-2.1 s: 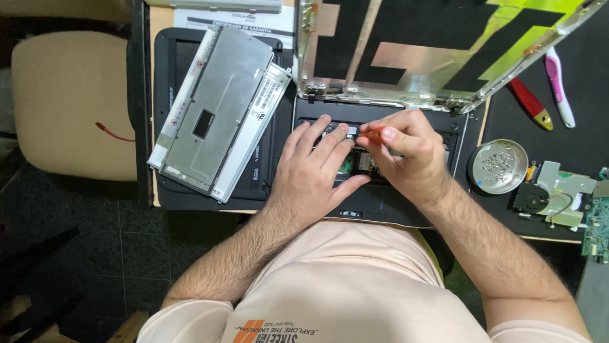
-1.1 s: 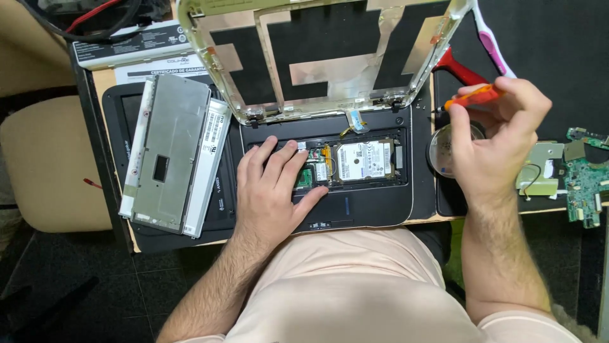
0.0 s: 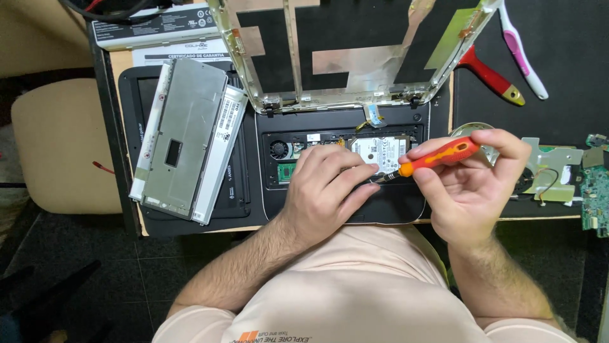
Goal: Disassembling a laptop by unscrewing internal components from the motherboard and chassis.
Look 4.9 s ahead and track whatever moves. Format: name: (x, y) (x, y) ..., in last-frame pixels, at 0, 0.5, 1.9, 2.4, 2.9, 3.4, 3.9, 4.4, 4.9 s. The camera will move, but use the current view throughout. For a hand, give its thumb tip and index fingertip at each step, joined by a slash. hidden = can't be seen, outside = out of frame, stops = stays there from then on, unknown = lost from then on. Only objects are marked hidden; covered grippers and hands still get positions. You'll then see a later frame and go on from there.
orange and red screwdriver: (433, 159) (428, 161) (472, 122) (461, 119) (453, 122) (454, 122) (455, 121) (450, 123) (443, 123)
right hand: (421, 167)/(475, 140) (414, 169)/(467, 146) (458, 125)/(509, 111) (445, 121)/(492, 110) (441, 126)/(484, 115) (442, 125)/(482, 118) (444, 124)/(485, 116) (437, 125)/(477, 118) (432, 120)/(465, 118)

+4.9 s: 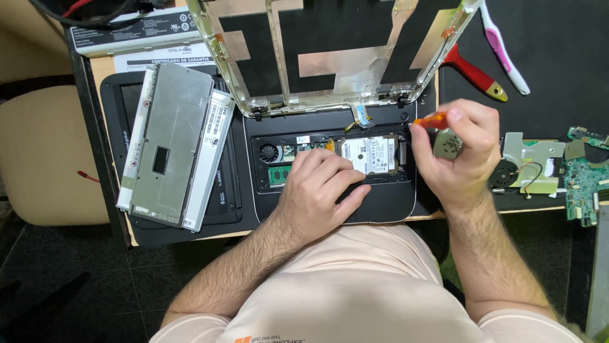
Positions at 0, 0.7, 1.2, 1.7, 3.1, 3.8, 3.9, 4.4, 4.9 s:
orange and red screwdriver: (431, 121) (428, 122) (415, 126) hidden hidden (498, 110) (491, 108) (467, 101) (487, 104)
right hand: (420, 118)/(452, 117) (418, 122)/(440, 117) (417, 118)/(452, 133) (437, 126)/(433, 129) (440, 131)/(429, 129) (467, 111)/(481, 102) (466, 107)/(474, 103) (453, 98)/(463, 91) (478, 98)/(487, 92)

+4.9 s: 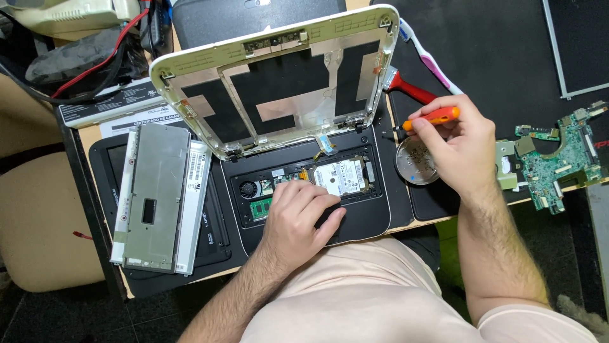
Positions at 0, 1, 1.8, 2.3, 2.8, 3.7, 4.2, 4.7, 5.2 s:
orange and red screwdriver: (429, 119) (378, 176) (373, 183) (413, 189) (408, 189) (392, 197) stops
left hand: (341, 208)/(338, 202) (331, 201)/(326, 197) (338, 206)/(326, 198) (327, 199)/(323, 212) (301, 256)/(309, 226) (310, 265)/(312, 226) (307, 266)/(311, 228) (232, 278)/(252, 244) (244, 279)/(247, 257)
right hand: (421, 115)/(427, 109) (369, 177)/(375, 167) (362, 186)/(369, 174) (401, 191)/(428, 176) (395, 190)/(420, 171) (382, 195)/(387, 186) (381, 193)/(400, 194) (388, 200)/(399, 190) (381, 198)/(416, 198)

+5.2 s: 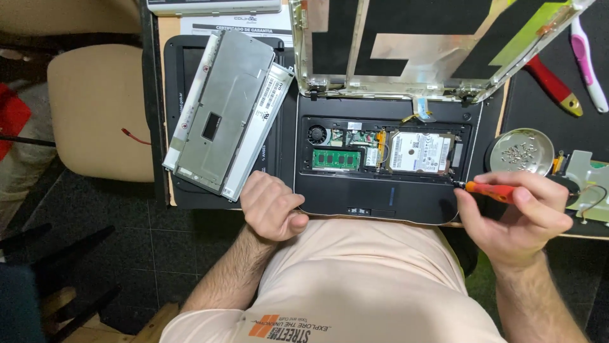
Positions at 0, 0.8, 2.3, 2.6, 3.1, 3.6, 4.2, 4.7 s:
orange and red screwdriver: (486, 191) (488, 193) (488, 191) (488, 191) (490, 192) (563, 100) (555, 90) (504, 150)
left hand: (304, 222)/(301, 201) (317, 206)/(306, 199) (317, 189)/(303, 202) (315, 189)/(303, 203) (313, 187)/(301, 203) (311, 190)/(297, 204) (311, 193)/(297, 205) (370, 182)/(361, 175)
right hand: (461, 186)/(520, 197) (468, 185)/(507, 196) (471, 184)/(502, 193) (468, 183)/(498, 190) (467, 183)/(505, 187) (545, 97)/(586, 84) (537, 90)/(576, 74) (490, 149)/(549, 141)

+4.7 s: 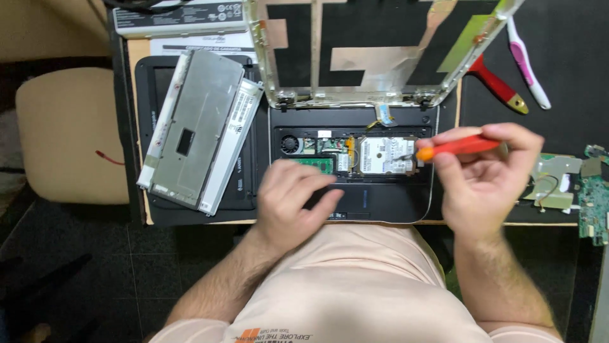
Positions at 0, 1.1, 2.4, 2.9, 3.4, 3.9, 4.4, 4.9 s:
orange and red screwdriver: (454, 149) (402, 177) (392, 177) (360, 175) (350, 177) (350, 177) (344, 178) (347, 181)
left hand: (341, 187)/(332, 181) (359, 178)/(356, 176) (328, 175)/(329, 175) (323, 183)/(326, 183) stops
right hand: (443, 149)/(489, 138) (395, 185)/(432, 170) (379, 183)/(419, 169) (350, 177)/(371, 167) (344, 178)/(353, 174) (343, 176)/(352, 175) (336, 178)/(341, 176) (338, 182)/(345, 181)

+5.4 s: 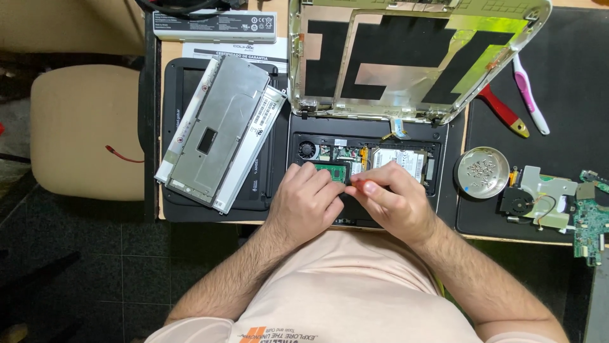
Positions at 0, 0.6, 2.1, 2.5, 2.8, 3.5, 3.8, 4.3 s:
orange and red screwdriver: (362, 186) (365, 185) (519, 125) (393, 152) (371, 161) (378, 166) (376, 166) (328, 127)
left hand: (336, 191)/(339, 192) (336, 190)/(341, 191) (329, 188)/(340, 191) (340, 186)/(327, 174) (334, 178)/(331, 175) (340, 178)/(338, 177) (337, 177)/(336, 177) (318, 168)/(296, 143)
right hand: (354, 184)/(361, 183) (353, 184)/(362, 185) (501, 122)/(551, 110) (381, 161)/(417, 135) (358, 171)/(389, 146) (364, 174)/(397, 151) (363, 175)/(395, 151) (321, 134)/(335, 113)

